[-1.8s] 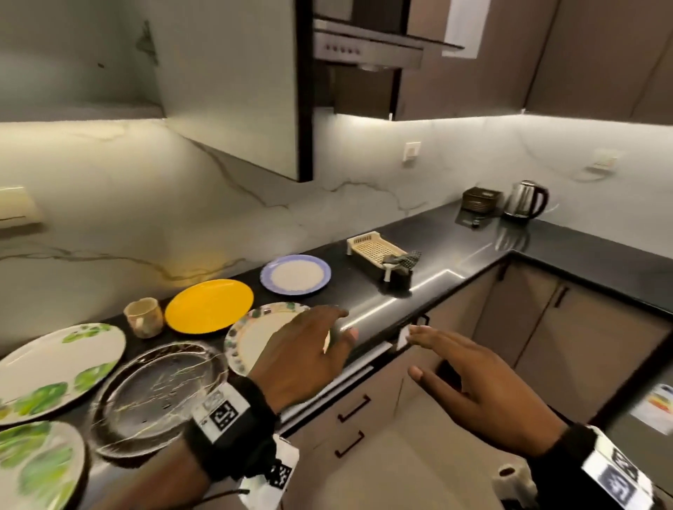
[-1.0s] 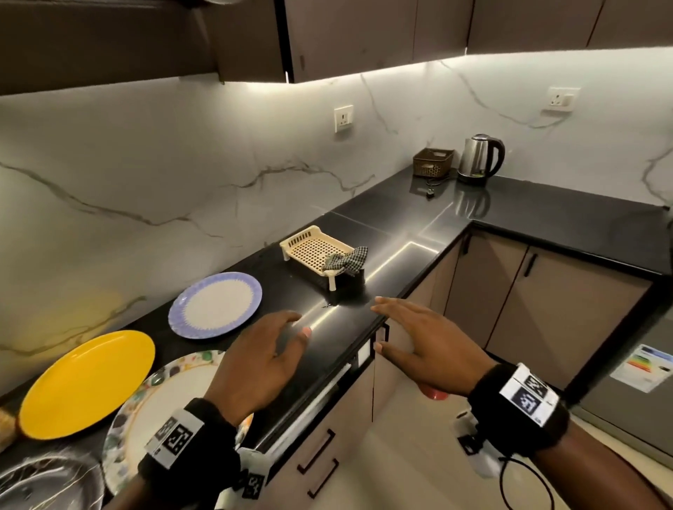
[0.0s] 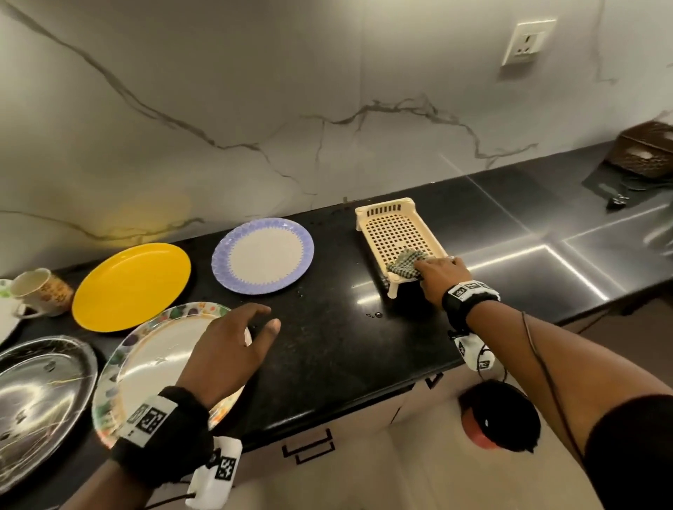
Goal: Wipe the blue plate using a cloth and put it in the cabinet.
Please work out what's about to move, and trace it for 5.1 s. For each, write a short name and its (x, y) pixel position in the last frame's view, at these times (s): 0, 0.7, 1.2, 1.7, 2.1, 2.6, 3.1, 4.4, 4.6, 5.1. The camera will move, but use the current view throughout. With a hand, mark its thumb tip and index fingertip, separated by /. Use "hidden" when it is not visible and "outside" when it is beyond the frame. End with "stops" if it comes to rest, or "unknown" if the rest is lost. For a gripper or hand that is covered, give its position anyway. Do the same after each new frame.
dark checkered cloth: (410, 263) (363, 254) (347, 271) (346, 254) (290, 244) (266, 276) (308, 247) (283, 248) (264, 237) (224, 273)
blue-rimmed plate: (263, 256) (263, 256) (264, 254) (260, 250) (285, 253) (280, 260) (282, 278) (264, 260) (259, 249) (251, 249)
left hand: (277, 321)/(273, 313) (259, 297)/(253, 306) (265, 286)/(262, 290) (253, 275)/(248, 272) (257, 283)/(254, 258) (240, 298)/(232, 265) (231, 309)/(232, 279) (212, 301)/(210, 265) (214, 291)/(211, 258) (189, 277)/(200, 255)
right hand: (424, 280)/(415, 267) (384, 260)/(380, 246) (368, 278)/(362, 259) (366, 256)/(364, 252) (304, 260)/(297, 243) (281, 310)/(258, 282) (314, 270)/(305, 242) (289, 282)/(282, 248) (264, 272)/(262, 235) (229, 316)/(213, 273)

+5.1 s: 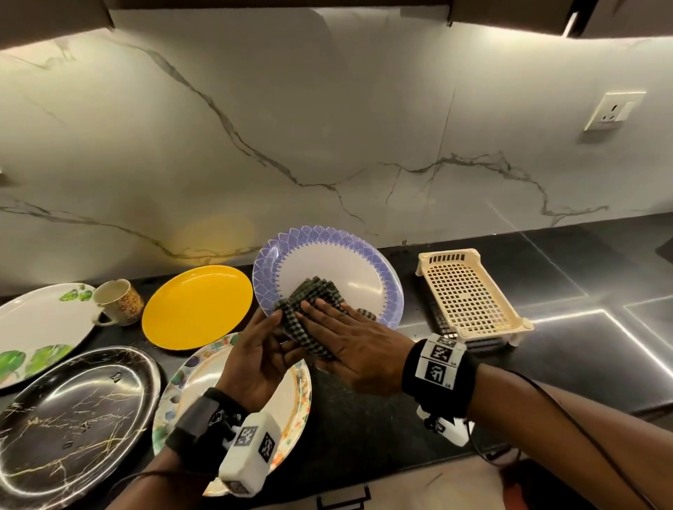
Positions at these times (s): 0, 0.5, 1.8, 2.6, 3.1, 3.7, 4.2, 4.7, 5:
dark checkered cloth: (311, 313) (374, 332) (452, 291) (310, 286) (315, 302) (382, 295) (367, 330) (382, 265) (375, 310)
blue-rimmed plate: (328, 288) (330, 302) (347, 303) (356, 327) (347, 311) (337, 326) (323, 319) (330, 310) (310, 288)
left hand: (280, 313)/(288, 292) (272, 310)/(283, 296) (264, 306)/(276, 284) (283, 313)/(297, 296) (271, 297)/(292, 291) (263, 301)/(279, 293) (252, 296)/(267, 286) (258, 289)/(274, 278) (251, 278)/(261, 268)
right hand: (315, 359)/(301, 313) (403, 369)/(368, 339) (436, 281)/(437, 273) (312, 328)/(287, 291) (308, 356)/(287, 310) (376, 336)/(368, 293) (377, 383)/(355, 336) (370, 294)/(371, 254) (369, 320)/(369, 288)

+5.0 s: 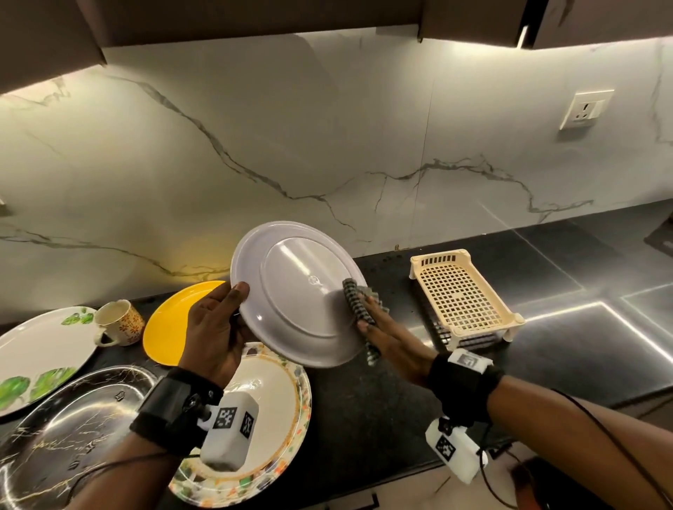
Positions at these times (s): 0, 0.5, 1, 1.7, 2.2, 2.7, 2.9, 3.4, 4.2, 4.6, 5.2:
dark checkered cloth: (362, 311) (326, 366) (420, 338) (443, 313) (453, 322) (463, 331) stops
blue-rimmed plate: (301, 294) (301, 280) (303, 300) (330, 310) (338, 323) (284, 427) (207, 481) outside hidden hidden hidden
left hand: (244, 289)/(253, 278) (246, 281)/(251, 270) (251, 298)/(259, 287) (280, 309)/(284, 293) (300, 341)/(316, 317) outside/(292, 479) outside unknown
right hand: (360, 322)/(359, 292) (333, 365)/(313, 348) (438, 306)/(418, 305) (459, 320)/(451, 312) (400, 286)/(398, 296) (341, 353)/(323, 362) (283, 381)/(257, 387) outside unknown

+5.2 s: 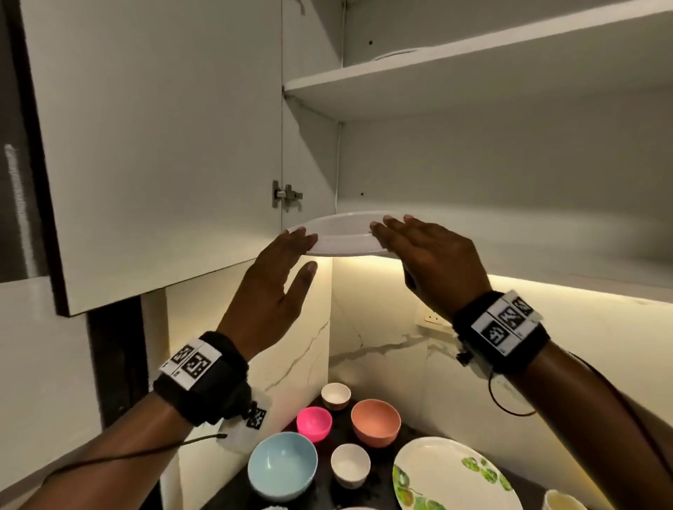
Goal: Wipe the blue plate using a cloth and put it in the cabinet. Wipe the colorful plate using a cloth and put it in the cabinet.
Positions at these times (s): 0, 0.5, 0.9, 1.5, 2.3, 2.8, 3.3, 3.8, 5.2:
blue-rimmed plate: (347, 234) (338, 222) (334, 224) (339, 227) (345, 233) (345, 233) hidden hidden hidden
left hand: (310, 266)/(313, 238) (319, 237)/(320, 221) (325, 235)/(320, 217) (334, 231)/(329, 225) (324, 228)/(323, 216) (369, 345)/(379, 329) outside unknown
right hand: (416, 257)/(385, 225) (385, 251)/(364, 220) (364, 234)/(348, 216) (355, 229)/(356, 234) (342, 220)/(340, 207) (429, 375)/(430, 348) outside unknown

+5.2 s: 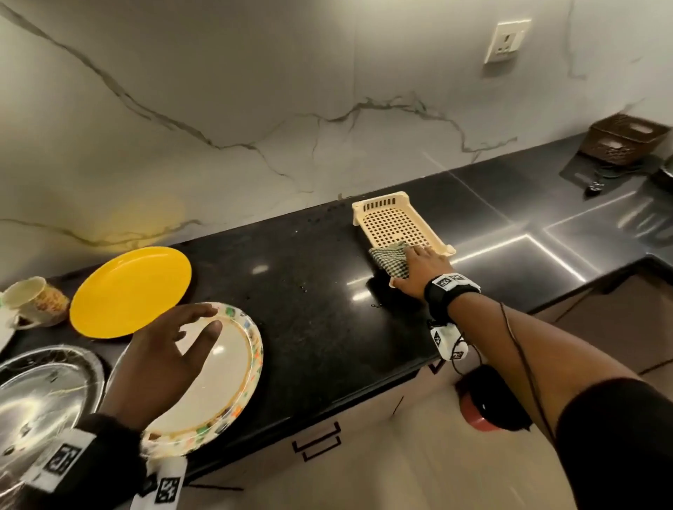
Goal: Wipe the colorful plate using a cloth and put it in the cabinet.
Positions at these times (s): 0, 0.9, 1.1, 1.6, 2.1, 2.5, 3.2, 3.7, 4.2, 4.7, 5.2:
dark checkered cloth: (391, 260) (344, 267) (306, 311) (277, 334) (199, 392) (221, 336) (203, 384) (197, 279) (151, 367) (142, 341) (170, 378)
plate with colorful patterned rim: (189, 379) (189, 379) (194, 376) (194, 372) (197, 347) (196, 340) (204, 359) (220, 357) (203, 346) (206, 314) (190, 326)
left hand: (215, 327)/(214, 311) (147, 407)/(124, 398) (137, 438)/(110, 449) (145, 435)/(151, 427) (139, 426)/(127, 393) (131, 421)/(122, 384) (108, 433)/(113, 388) (127, 426)/(133, 378) (101, 426)/(119, 370) (113, 387)/(124, 343) (82, 370)/(102, 353)
right hand: (391, 280)/(405, 249) (360, 262)/(358, 269) (321, 301)/(315, 311) (277, 323)/(268, 326) (209, 436)/(173, 408) (238, 373)/(211, 347) (229, 422)/(190, 398) (185, 327)/(178, 283) (171, 414)/(129, 386) (139, 412)/(117, 360) (190, 435)/(147, 404)

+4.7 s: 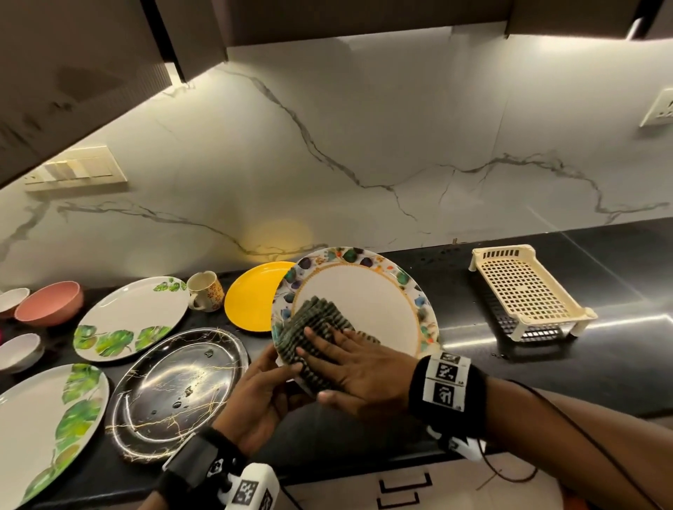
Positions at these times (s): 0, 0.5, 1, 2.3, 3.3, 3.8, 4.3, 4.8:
dark checkered cloth: (313, 336) (331, 373) (409, 323) (421, 336) (316, 288) (318, 284) (357, 356) (330, 319)
plate with colorful patterned rim: (355, 326) (339, 334) (342, 353) (325, 328) (350, 347) (346, 346) (321, 320) (324, 329)
left hand: (301, 368)/(306, 335) (276, 349)/(288, 338) (279, 365)/(289, 345) (236, 299)/(251, 309) (278, 317)/(296, 296) (266, 309)/(283, 295) (236, 301)/(249, 284) (247, 293)/(263, 279)
right hand: (319, 395)/(300, 347) (354, 428)/(322, 390) (451, 369)/(411, 333) (401, 336)/(393, 328) (311, 328)/(291, 286) (309, 323)/(293, 280) (379, 415)/(341, 369) (327, 374)/(306, 326)

